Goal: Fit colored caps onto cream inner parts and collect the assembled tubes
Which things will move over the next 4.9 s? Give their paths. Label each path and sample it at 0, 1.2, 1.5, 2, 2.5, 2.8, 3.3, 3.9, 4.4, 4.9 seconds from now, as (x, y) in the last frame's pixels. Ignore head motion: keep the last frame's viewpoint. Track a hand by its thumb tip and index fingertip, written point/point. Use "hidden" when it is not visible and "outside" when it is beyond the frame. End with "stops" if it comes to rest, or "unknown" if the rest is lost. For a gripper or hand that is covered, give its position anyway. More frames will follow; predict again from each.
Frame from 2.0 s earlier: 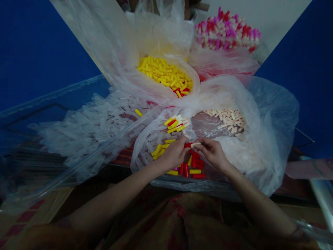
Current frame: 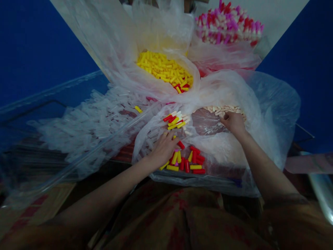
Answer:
red cap: (181, 145) (188, 140) (171, 112) (164, 117) stops
cream inner part: hidden (195, 140) (177, 112) (172, 114) (172, 114) (172, 114) (172, 114) (172, 114) hidden hidden
yellow cap: hidden hidden hidden (175, 138) (177, 133) (188, 134) (191, 139) (187, 135) hidden hidden
cream inner part: hidden hidden hidden (220, 124) (205, 127) (194, 135) (196, 136) (196, 133) hidden hidden
left hand: (176, 146)/(180, 143) (189, 140)/(189, 142) (168, 117)/(170, 114) (174, 141)/(176, 139) (180, 136)/(178, 135) (186, 129)/(186, 128) (193, 141)/(192, 140) (187, 136)/(188, 136) (173, 120)/(174, 117) (174, 140)/(175, 137)
right hand: (222, 119)/(224, 120) (198, 140)/(193, 140) (224, 122)/(224, 123) (221, 126)/(224, 126) (206, 129)/(205, 132) (195, 137)/(192, 136) (199, 139)/(194, 138) (203, 132)/(198, 131) (223, 116)/(224, 116) (211, 122)/(213, 123)

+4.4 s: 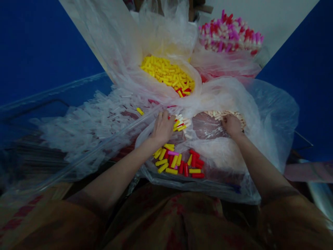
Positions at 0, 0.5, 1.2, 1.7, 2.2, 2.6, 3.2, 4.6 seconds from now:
yellow cap: hidden hidden (179, 156) (181, 151) (184, 145) (186, 150) (174, 117) hidden
cream inner part: hidden (212, 125) (197, 146) (196, 148) (196, 145) (194, 150) (180, 117) hidden
left hand: (173, 123)/(175, 120) (174, 143)/(175, 140) (181, 161)/(178, 155) (183, 156)/(183, 155) (188, 147)/(182, 145) (186, 153)/(186, 155) (173, 119)/(174, 119) (186, 150)/(177, 149)
right hand: (223, 121)/(224, 121) (211, 127)/(213, 127) (196, 146)/(197, 148) (196, 150)/(196, 151) (199, 149)/(195, 148) (199, 153)/(192, 151) (196, 138)/(194, 132) (225, 117)/(225, 114)

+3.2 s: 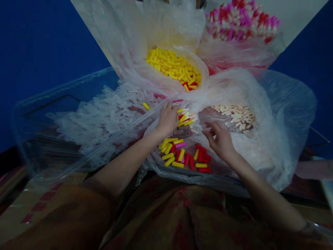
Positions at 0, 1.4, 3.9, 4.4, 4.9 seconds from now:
yellow cap: hidden (192, 143) hidden hidden (182, 153)
left hand: (179, 113)/(180, 113) (194, 143)/(184, 143) unknown
right hand: (203, 132)/(201, 126) (233, 112)/(232, 109) unknown

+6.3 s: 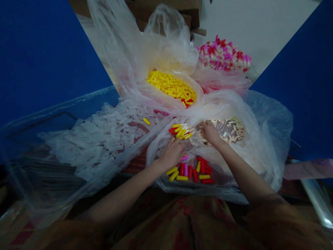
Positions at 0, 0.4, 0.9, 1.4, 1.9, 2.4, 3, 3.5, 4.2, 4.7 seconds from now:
yellow cap: (183, 155) (183, 157) (183, 158) (185, 157) (192, 157) (193, 161) (192, 124) stops
cream inner part: hidden (206, 140) (214, 154) (205, 158) (200, 158) (199, 161) (185, 124) (185, 124) (185, 124) hidden
yellow cap: hidden hidden hidden hidden hidden hidden hidden hidden (188, 150) (184, 127)
cream inner part: hidden hidden hidden hidden hidden hidden hidden (196, 137) (196, 149) hidden
left hand: (186, 152)/(184, 151) (187, 159)/(184, 156) (182, 151)/(183, 150) (178, 160)/(183, 157) (190, 161)/(192, 163) (190, 165)/(193, 166) (179, 133)/(182, 130) (179, 137)/(178, 134) (186, 152)/(190, 152) (182, 131)/(183, 126)
right hand: (204, 129)/(200, 126) (208, 142)/(207, 137) (217, 156)/(216, 153) (209, 159)/(206, 158) (202, 158)/(197, 158) (206, 163)/(195, 160) (210, 152)/(207, 151) (196, 140)/(192, 140) (197, 151)/(191, 150) (203, 137)/(203, 130)

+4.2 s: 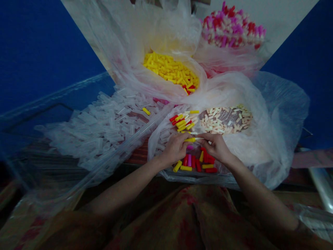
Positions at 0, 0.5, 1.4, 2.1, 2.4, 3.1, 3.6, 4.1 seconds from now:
yellow cap: (190, 140) (186, 116) hidden hidden hidden hidden hidden hidden
pink cap: (190, 147) (190, 147) (190, 147) (194, 138) (188, 142) (193, 138) (195, 142) (189, 143)
cream inner part: hidden hidden hidden hidden hidden hidden (210, 126) (199, 141)
left hand: (188, 142)/(192, 142) (183, 120)/(184, 115) (183, 142)/(183, 137) (194, 134)/(189, 138) (193, 134)/(187, 134) (197, 141)/(196, 140) (198, 144)/(198, 143) (193, 144)/(194, 144)
right hand: (200, 141)/(193, 140) (206, 126)/(207, 118) (197, 132)/(196, 131) (193, 140)/(193, 140) (208, 128)/(204, 128) (213, 126)/(214, 128) (211, 127)/(210, 125) (202, 144)/(195, 141)

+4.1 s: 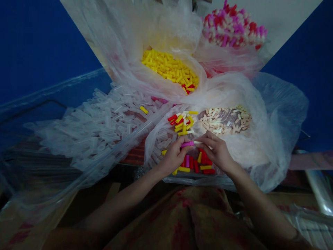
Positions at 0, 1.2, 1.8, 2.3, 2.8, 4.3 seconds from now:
pink cap: (188, 144) (180, 107) stops
cream inner part: (198, 142) (186, 113) (186, 113) (186, 113) hidden hidden
yellow cap: hidden hidden (190, 137) (191, 146) (179, 114) hidden
cream inner part: hidden (225, 127) (197, 136) (197, 146) hidden hidden
pink cap: (187, 161) (187, 161) (187, 161) (187, 161) (187, 161) (192, 142)
left hand: (192, 145)/(193, 145) (186, 131)/(182, 130) (187, 139)/(188, 139) (186, 150)/(190, 150) (185, 121)/(183, 113) (194, 143)/(187, 143)
right hand: (201, 145)/(193, 142) (225, 126)/(223, 126) (200, 139)/(193, 135) (201, 148)/(192, 145) (214, 125)/(213, 124) (203, 152)/(202, 150)

